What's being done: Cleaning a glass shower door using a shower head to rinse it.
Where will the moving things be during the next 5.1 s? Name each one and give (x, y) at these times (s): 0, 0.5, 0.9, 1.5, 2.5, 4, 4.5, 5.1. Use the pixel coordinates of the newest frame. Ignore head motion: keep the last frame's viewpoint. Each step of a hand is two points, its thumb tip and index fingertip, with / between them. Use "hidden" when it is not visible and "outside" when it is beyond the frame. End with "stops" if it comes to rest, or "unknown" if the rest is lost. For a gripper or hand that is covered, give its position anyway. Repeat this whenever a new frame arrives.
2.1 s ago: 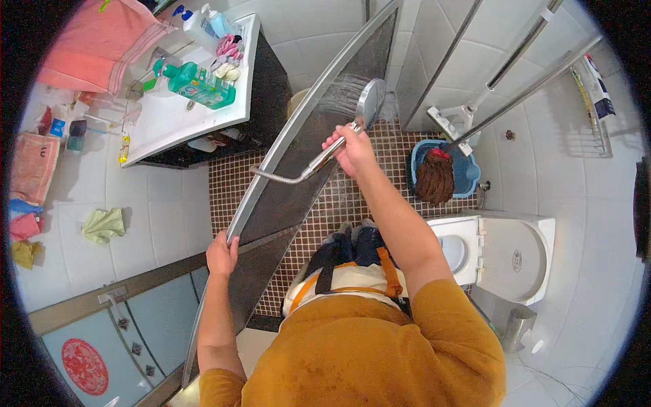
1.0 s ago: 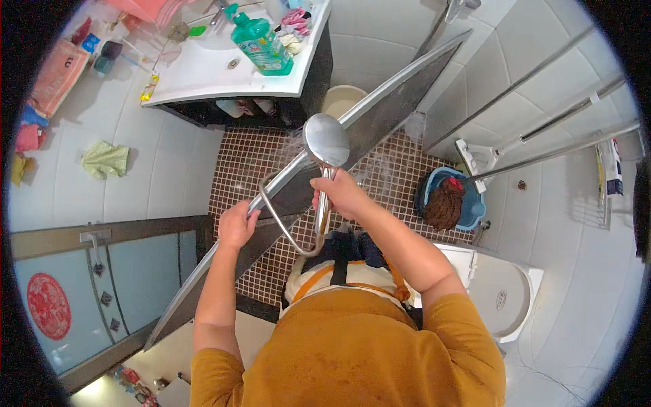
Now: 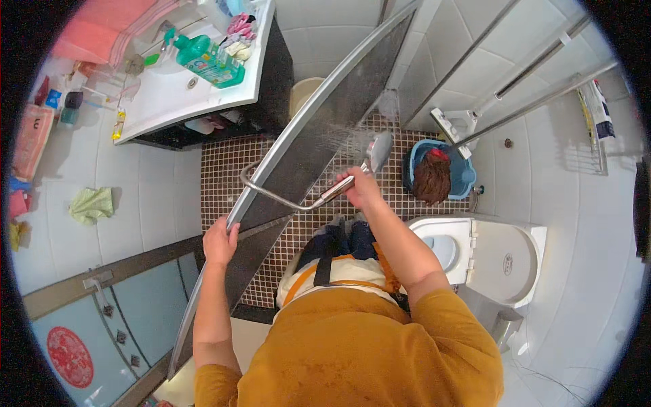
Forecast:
chrome handheld shower head: (376, 156) (373, 176) (361, 185) (366, 198) (356, 215) (353, 205) (390, 150) (392, 95)
aluminum-framed dark screen panel: (288, 175) (290, 173) (288, 170) (285, 171) (281, 177) (284, 175) (303, 158) (334, 113)
left hand: (236, 225)/(229, 220) (237, 226)/(226, 218) (235, 225)/(227, 220) (233, 225)/(225, 221) (228, 229)/(221, 224) (230, 228)/(223, 224) (240, 220)/(231, 213) (284, 160)/(287, 123)
right hand: (346, 169)/(347, 169) (344, 184)/(340, 186) (335, 195)/(331, 198) (340, 202)/(336, 204) (333, 221)/(332, 223) (333, 212)/(333, 215) (368, 159)/(371, 163) (373, 109)/(377, 113)

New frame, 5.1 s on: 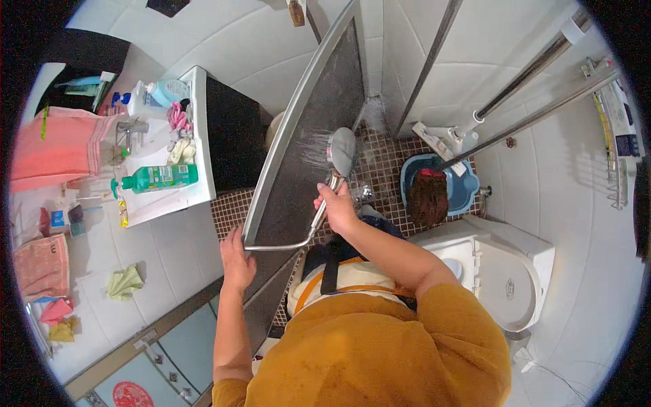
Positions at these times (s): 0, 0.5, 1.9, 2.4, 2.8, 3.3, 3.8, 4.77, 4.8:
chrome handheld shower head: (341, 156) (327, 162) (269, 175) (239, 152) (172, 171) (177, 180) (175, 183) (326, 147) (326, 145)
aluminum-framed dark screen panel: (285, 195) (291, 191) (256, 222) (253, 226) (258, 243) (254, 239) (255, 239) (273, 205) (274, 205)
left hand: (249, 258)/(240, 228) (265, 222)/(241, 201) (261, 217)/(246, 201) (262, 215)/(248, 200) (270, 215)/(250, 204) (265, 213)/(249, 207) (266, 213)/(246, 203) (272, 220)/(254, 203) (272, 220)/(254, 203)
right hand: (320, 184)/(328, 184) (310, 206)/(317, 199) (263, 217)/(272, 215) (260, 199)/(260, 188) (197, 202)/(199, 195) (200, 208)/(200, 200) (200, 208)/(197, 198) (312, 190)/(323, 182) (310, 192)/(321, 184)

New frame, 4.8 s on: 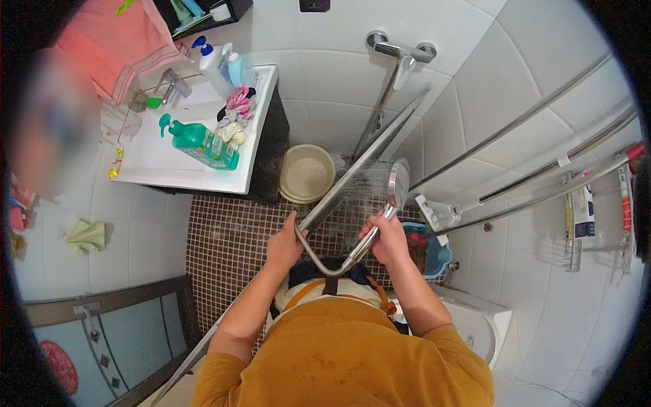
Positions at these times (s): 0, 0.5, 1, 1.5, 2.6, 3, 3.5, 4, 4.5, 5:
chrome handheld shower head: (398, 187) (401, 155) (372, 170) (414, 153) (467, 91) (480, 78) (524, 55) (520, 45) (491, 48) (516, 137)
aluminum-framed dark screen panel: (312, 221) (313, 221) (312, 223) (308, 222) (332, 201) (333, 202) (328, 200) stops
right hand: (373, 218)/(380, 214) (378, 188)/(386, 186) (354, 208)/(361, 205) (385, 189)/(396, 185) (443, 110)/(450, 108) (453, 94)/(462, 92) (489, 64)/(490, 64) (492, 66)/(499, 63) (464, 74)/(473, 72) (476, 142)/(487, 142)

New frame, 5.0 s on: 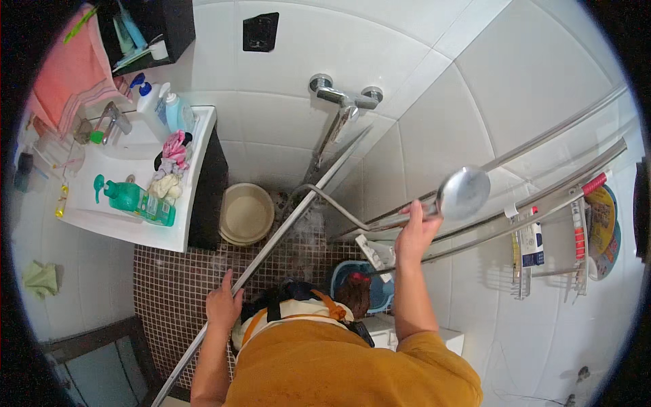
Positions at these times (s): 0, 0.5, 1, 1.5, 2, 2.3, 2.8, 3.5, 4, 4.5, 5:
chrome handheld shower head: (461, 194) (470, 184) (463, 167) (439, 148) (404, 172) (408, 156) (403, 165) (370, 189) (320, 220) (326, 226) (327, 210)
aluminum-framed dark screen panel: (264, 254) (263, 254) (264, 251) (265, 253) (267, 256) (270, 252) (264, 257) (250, 261) (242, 268) stops
left hand: (239, 293)/(227, 272) (238, 290)/(225, 269) (237, 290)/(226, 269) (237, 291)/(225, 270) (236, 290)/(225, 271) (235, 289)/(224, 271) (227, 290)/(221, 283) (201, 303)/(194, 298) (202, 305)/(194, 298) (201, 302)/(193, 294) (199, 301)/(191, 290)
right hand: (417, 202)/(428, 200) (420, 187)/(427, 186) (421, 172)/(427, 178) (402, 166)/(411, 163) (375, 189)/(380, 189) (379, 173)/(384, 172) (371, 180)/(376, 179) (338, 189)/(341, 190) (291, 232)/(290, 233) (304, 248)/(303, 252) (313, 241)/(316, 240)

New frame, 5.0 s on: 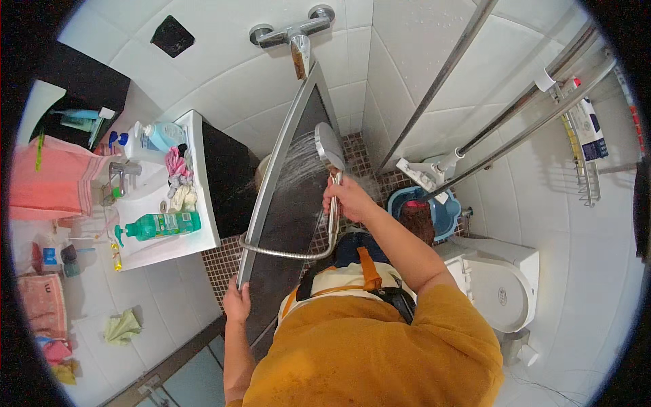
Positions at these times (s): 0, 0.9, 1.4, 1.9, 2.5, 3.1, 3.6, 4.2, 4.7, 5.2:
chrome handheld shower head: (330, 152) (327, 157) (329, 141) (342, 115) (375, 110) (375, 118) (384, 150) (355, 150) (366, 140) (342, 166)
right hand: (326, 190)/(330, 186) (318, 198)/(323, 192) (316, 179)/(323, 171) (322, 148)/(328, 145) (345, 125)/(347, 126) (345, 127)/(347, 128) (358, 151)/(356, 152) (336, 161)/(333, 163) (344, 146)/(341, 148) (328, 177)/(326, 180)

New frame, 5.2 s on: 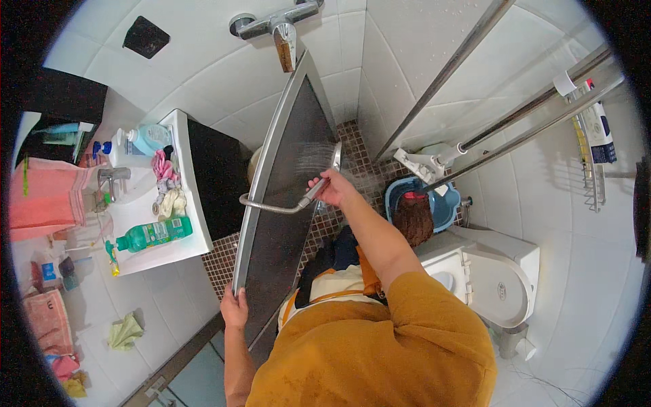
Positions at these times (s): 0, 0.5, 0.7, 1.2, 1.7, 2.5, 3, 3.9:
chrome handheld shower head: (336, 161) (328, 173) (310, 205) (312, 199) (339, 211) (348, 211) (349, 208) (343, 215)
right hand: (322, 173)/(320, 176) (315, 188)/(313, 191) (299, 227)/(299, 229) (296, 234)/(296, 233) (318, 227)/(316, 229) (326, 220)/(327, 221) (327, 218)/(330, 219) (325, 229)/(327, 230)

